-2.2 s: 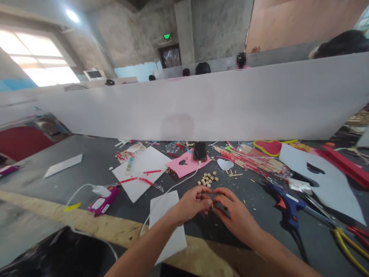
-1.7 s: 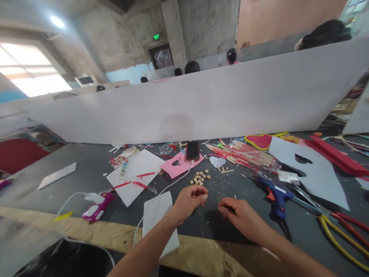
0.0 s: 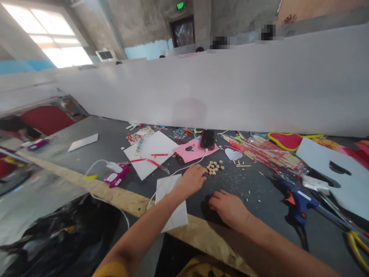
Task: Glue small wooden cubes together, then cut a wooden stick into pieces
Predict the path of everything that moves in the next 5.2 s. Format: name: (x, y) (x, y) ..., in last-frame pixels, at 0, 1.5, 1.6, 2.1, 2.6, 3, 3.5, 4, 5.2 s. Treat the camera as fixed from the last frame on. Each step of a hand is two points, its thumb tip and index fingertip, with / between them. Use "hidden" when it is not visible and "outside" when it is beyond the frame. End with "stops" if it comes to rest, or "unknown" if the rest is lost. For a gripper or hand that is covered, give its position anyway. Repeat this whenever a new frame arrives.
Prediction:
left hand: (204, 178)/(208, 175) (210, 173)/(210, 171) (210, 172)/(211, 172) (218, 179)/(219, 177) (225, 188)/(227, 187) (208, 179)/(210, 178) (215, 177)/(212, 174) (225, 183)/(223, 180) (202, 181)/(203, 178)
right hand: (214, 204)/(213, 207) (224, 179)/(219, 177) (224, 181)/(219, 179) (221, 178)/(218, 184) (224, 186)/(228, 195) (249, 176)/(251, 182) (251, 179)/(251, 181) (234, 183)/(230, 186) (276, 179)/(275, 178)

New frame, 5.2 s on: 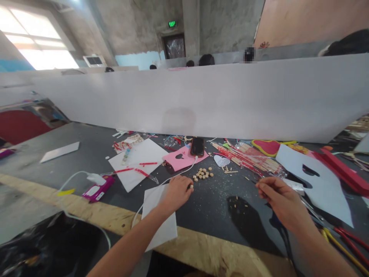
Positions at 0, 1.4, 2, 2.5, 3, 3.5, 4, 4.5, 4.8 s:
small wooden cube: (191, 187) (214, 186) (215, 188) (213, 188) (212, 189) (212, 189) (212, 190) (211, 190) (208, 189)
left hand: (192, 188)/(193, 186) (213, 188)/(214, 185) (215, 189)/(213, 188) (218, 196)/(220, 185) (213, 191)/(214, 188) (216, 193)/(218, 193) (215, 193)/(216, 193) (211, 192)/(212, 189) (202, 192)/(213, 183)
right hand: (259, 183)/(259, 182) (214, 187)/(213, 189) (218, 186)/(220, 195) (220, 186)/(223, 195) (226, 183)/(228, 191) (217, 189)/(218, 198) (217, 191)/(216, 197) (221, 188)/(222, 194) (225, 186)/(225, 191)

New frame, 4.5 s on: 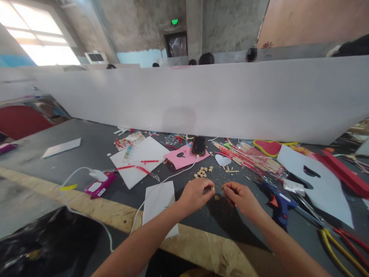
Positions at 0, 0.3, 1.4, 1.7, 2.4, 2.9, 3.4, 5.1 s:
small wooden cube: (213, 189) (209, 188) (199, 186) stops
left hand: (213, 190)/(213, 188) (203, 191)/(214, 182) (217, 194)/(221, 179) (219, 196)/(225, 180) (199, 186)/(204, 184) (223, 210)/(228, 202) (235, 222)/(240, 217) (239, 200)/(237, 201)
right hand: (222, 187)/(223, 192) (227, 185)/(227, 190) (225, 192)/(222, 194) (223, 192)/(222, 198) (252, 188)/(256, 197) (252, 203)/(251, 202) (266, 207)/(270, 225) (317, 273)/(297, 253)

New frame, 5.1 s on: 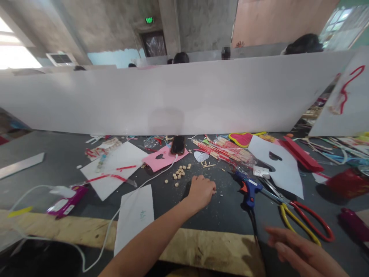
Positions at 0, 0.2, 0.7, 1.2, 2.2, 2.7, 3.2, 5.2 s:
left hand: (215, 191)/(214, 192) (213, 189)/(216, 190) (243, 220)/(242, 209) (231, 211)/(230, 215) (222, 217)/(226, 214) (213, 212)/(217, 201) (205, 205)/(208, 193) (195, 142)/(194, 140)
right hand: (270, 241)/(259, 228) (257, 229)/(248, 221) (280, 232)/(271, 226) (243, 213)/(233, 200) (253, 218)/(251, 215) unknown

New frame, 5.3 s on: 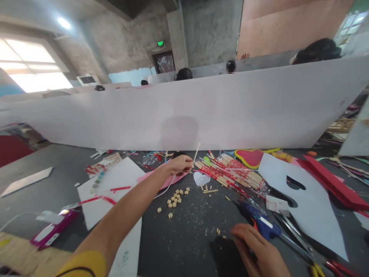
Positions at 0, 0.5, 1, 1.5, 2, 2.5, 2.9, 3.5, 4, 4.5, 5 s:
long wooden stick: (196, 154) (230, 245) (223, 256) (214, 246) stops
short wooden stick piece: hidden hidden (203, 242) (201, 231) (174, 238) (147, 245) (194, 226) (203, 230) stops
left hand: (195, 165)/(195, 167) (208, 257)/(215, 261) (201, 237)/(205, 237) (198, 229)/(204, 230) (159, 221)/(169, 218) (140, 245)/(151, 242) (190, 227)/(199, 227) (202, 232)/(207, 229) (202, 235)/(207, 233) (202, 237)/(204, 237) (202, 233)/(204, 237)
right hand: (236, 240)/(230, 236) (233, 243)/(230, 245) (222, 252)/(224, 262) (228, 235)/(224, 232) (215, 246)/(221, 252) (229, 231)/(226, 231) (218, 226)/(222, 234) (208, 228)/(208, 233) (209, 234)/(206, 235) (209, 234)/(202, 234) (209, 236)/(203, 232)

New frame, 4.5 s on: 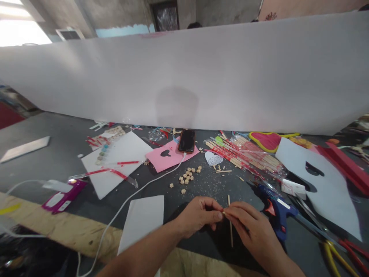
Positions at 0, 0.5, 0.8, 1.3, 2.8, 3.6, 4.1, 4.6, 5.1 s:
short wooden stick piece: (223, 211) (223, 210) (223, 214) (222, 213) (224, 213) (221, 206) stops
left hand: (225, 216)/(223, 214) (225, 212)/(223, 214) (223, 217)/(225, 217) (224, 219)/(225, 214) (220, 213)/(221, 218) (218, 206)/(218, 212) stops
right hand: (232, 214)/(224, 212) (231, 215)/(225, 211) (229, 216)/(225, 217) (229, 210)/(228, 217) (229, 211)/(228, 220) (238, 210)/(230, 208) (293, 242)/(294, 237) (305, 264)/(307, 258) (299, 242)/(303, 228)

